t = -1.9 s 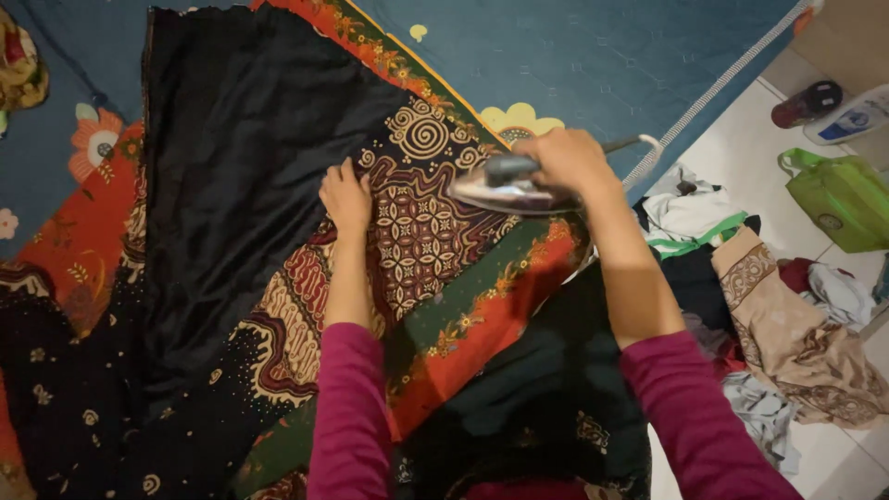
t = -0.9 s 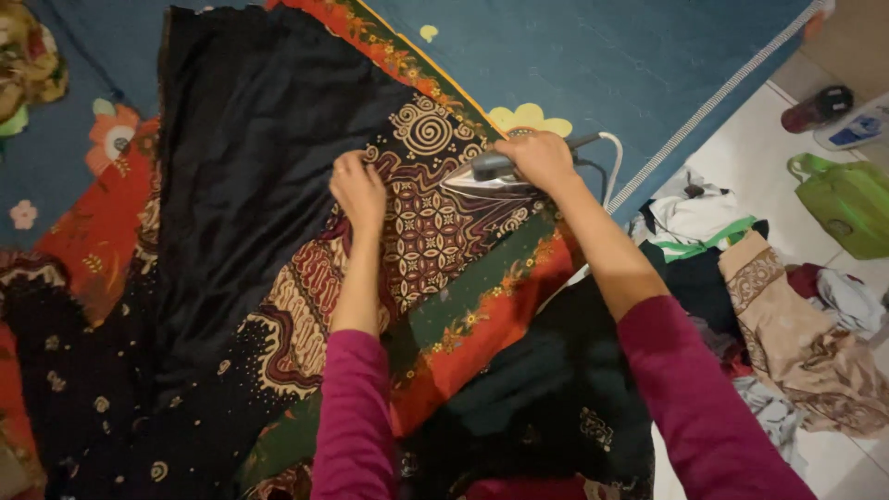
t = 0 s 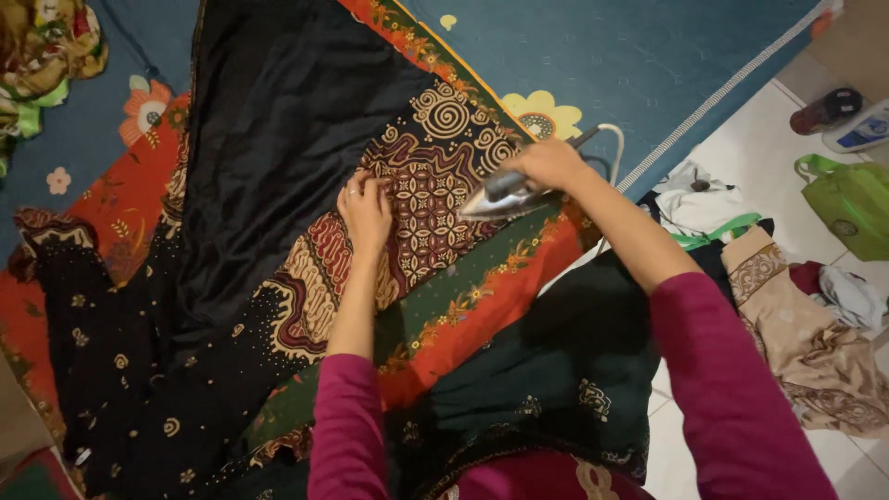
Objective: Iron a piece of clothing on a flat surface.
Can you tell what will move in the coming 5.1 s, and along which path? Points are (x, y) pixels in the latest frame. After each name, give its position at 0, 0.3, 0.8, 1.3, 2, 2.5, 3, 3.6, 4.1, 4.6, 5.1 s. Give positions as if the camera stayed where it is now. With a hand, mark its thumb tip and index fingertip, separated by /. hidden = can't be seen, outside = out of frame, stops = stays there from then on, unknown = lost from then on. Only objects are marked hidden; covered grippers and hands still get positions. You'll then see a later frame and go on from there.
grey and silver electric iron: (517, 193) (503, 204) (484, 197) (466, 201) (472, 178) (468, 194) (457, 222) (510, 163) (456, 231) (484, 166) (454, 126)
left hand: (382, 190)/(380, 183) (374, 221)/(363, 199) (440, 271)/(445, 258) (449, 262)/(450, 250) (449, 262)/(449, 248) (440, 272)/(436, 257) (404, 289)/(403, 275) (399, 296)/(400, 282) (406, 296)/(402, 282) (406, 295)/(402, 275) (402, 290)/(396, 267)
right hand: (528, 182)/(501, 174) (513, 195)/(491, 187) (493, 184)/(477, 177) (474, 193)/(463, 182) (470, 176)/(471, 160) (471, 187)/(457, 175) (453, 211)/(448, 205) (529, 142)/(527, 124) (459, 212)/(455, 206) (491, 144)/(486, 130) (461, 97)/(459, 85)

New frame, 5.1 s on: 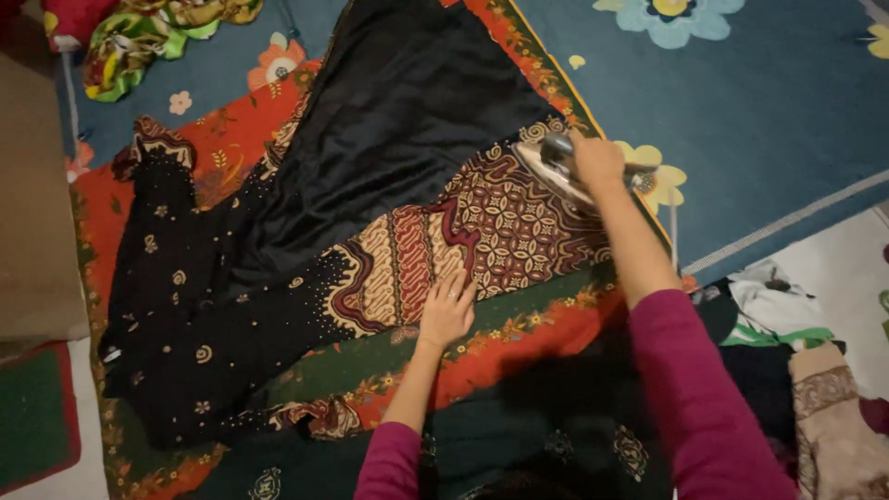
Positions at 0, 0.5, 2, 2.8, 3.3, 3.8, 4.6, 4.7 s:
grey and silver electric iron: (565, 169) (539, 187) (526, 185) (556, 163) (478, 191) (587, 149) (587, 165) (616, 176)
left hand: (471, 305)/(473, 282) (484, 289)/(478, 264) (430, 219)/(415, 204) (400, 209)/(396, 211) (398, 223)/(387, 227) (400, 221)/(390, 226) (390, 231)/(381, 229) (402, 226)/(389, 226)
right hand: (582, 145)/(583, 135) (547, 175)/(551, 163) (539, 169)/(537, 165) (562, 151)/(558, 137) (480, 167)/(479, 168) (604, 126)/(594, 122) (602, 148)/(608, 139) (626, 161)/(636, 148)

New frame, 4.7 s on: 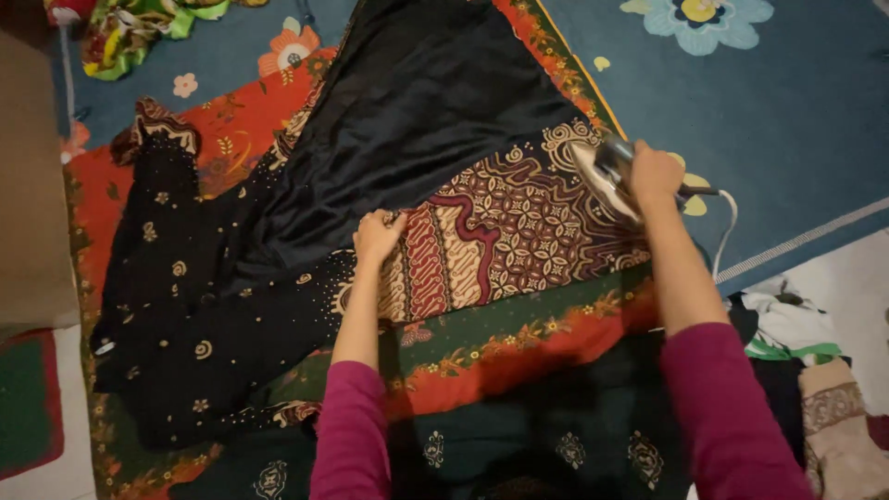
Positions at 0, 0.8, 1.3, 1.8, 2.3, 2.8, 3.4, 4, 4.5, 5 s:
grey and silver electric iron: (617, 176) (496, 190) (488, 200) (609, 178) (508, 259) (589, 245) (580, 288) (501, 294) (502, 259) (526, 246)
left hand: (401, 217)/(388, 217) (398, 212)/(391, 212) (396, 216)/(387, 214) (400, 218)/(388, 220) (384, 239)/(374, 236) (364, 248)/(358, 239) (480, 321)/(488, 307) (392, 315)/(394, 300) (357, 315)/(356, 311) (416, 294)/(410, 287)
right hand: (627, 162)/(637, 149) (510, 169)/(509, 165) (500, 177)/(494, 172) (629, 162)/(637, 152) (517, 254)/(518, 235) (612, 232)/(612, 227) (589, 288)/(585, 262) (512, 280)/(497, 263) (507, 257)/(511, 238) (529, 243)/(524, 224)

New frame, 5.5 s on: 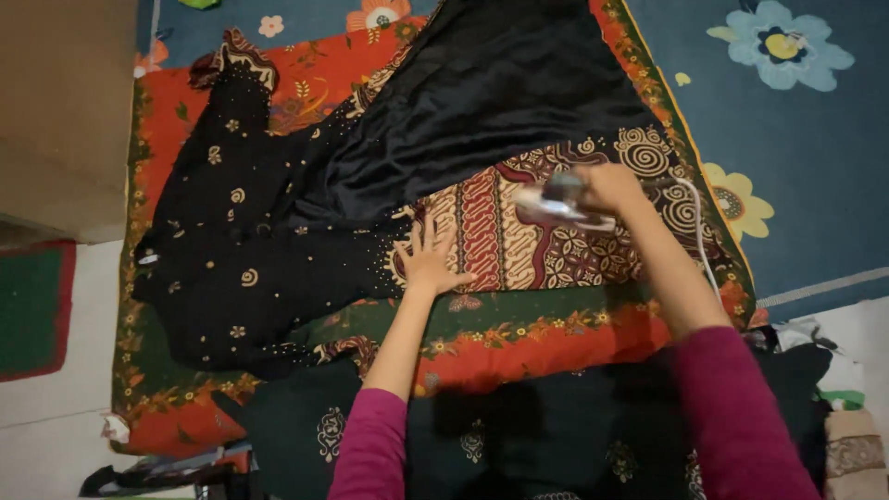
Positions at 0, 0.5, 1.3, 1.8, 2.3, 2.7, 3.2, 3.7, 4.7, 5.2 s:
grey and silver electric iron: (568, 201) (528, 179) (552, 178) (638, 174) (484, 183) (498, 231) (490, 196) (541, 193) (557, 181) (544, 261)
left hand: (473, 279)/(458, 223) (447, 233)/(428, 207) (428, 231)/(401, 202) (424, 234)/(398, 205) (377, 241)/(372, 215) (360, 226)/(354, 217) (348, 222)/(349, 218) (357, 222)/(355, 220) (344, 227)/(348, 217) (415, 266)/(408, 261)
right hand: (577, 194)/(581, 172) (537, 169)/(543, 155) (565, 167)/(565, 156) (644, 162)/(657, 140) (493, 172)/(490, 161) (510, 219)/(489, 204) (495, 187)/(498, 169) (542, 183)/(554, 168) (561, 164)/(578, 153) (547, 259)/(549, 236)

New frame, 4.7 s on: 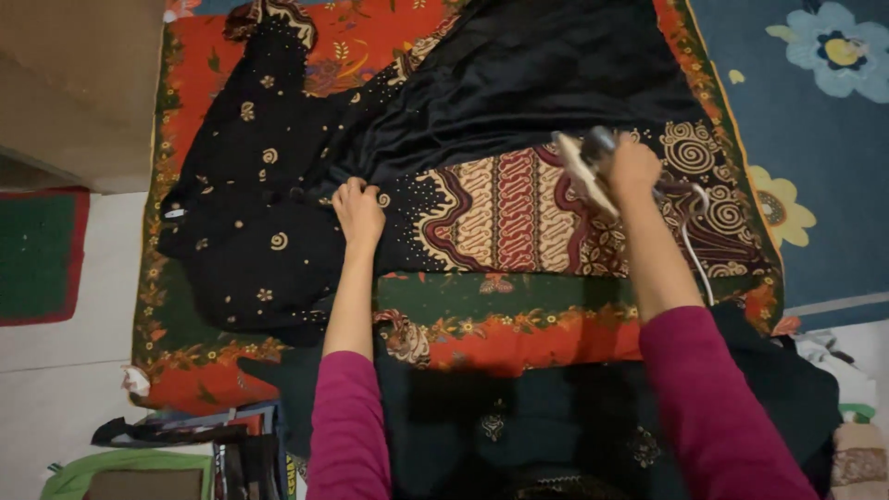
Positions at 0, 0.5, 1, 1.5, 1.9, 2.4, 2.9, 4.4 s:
grey and silver electric iron: (594, 171) (577, 252) (552, 267) (561, 254) (579, 267) (454, 244) (434, 250) (548, 266)
left hand: (373, 199)/(378, 189) (443, 246)/(437, 240) (418, 251)/(423, 245) (413, 260)/(416, 252) (402, 266)/(402, 245) (360, 263)/(359, 255) (349, 268)/(348, 266) (420, 260)/(398, 217)
right hand: (601, 153)/(620, 143) (581, 249)/(584, 227) (562, 257)/(558, 245) (573, 234)/(563, 229) (594, 264)/(592, 243) (472, 226)/(469, 212) (446, 233)/(450, 213) (568, 260)/(548, 234)

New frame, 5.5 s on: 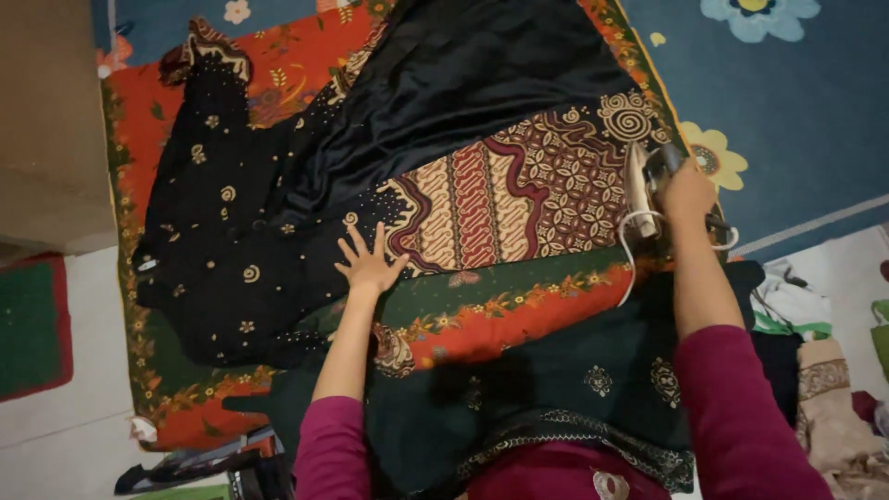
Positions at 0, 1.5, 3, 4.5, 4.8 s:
grey and silver electric iron: (658, 192) (507, 246) (347, 251) (393, 215) (393, 215)
black dress with batik panel: (414, 151) (414, 151) (398, 152) (377, 142) (374, 146)
left hand: (410, 257)/(381, 223) (379, 259)/(347, 230) (231, 316)/(228, 307) (253, 304)/(237, 313) (248, 311)/(239, 321)
right hand: (667, 174)/(687, 164) (521, 239)/(501, 215) (366, 225)/(361, 218) (180, 163)/(181, 161) (209, 209)/(166, 202)

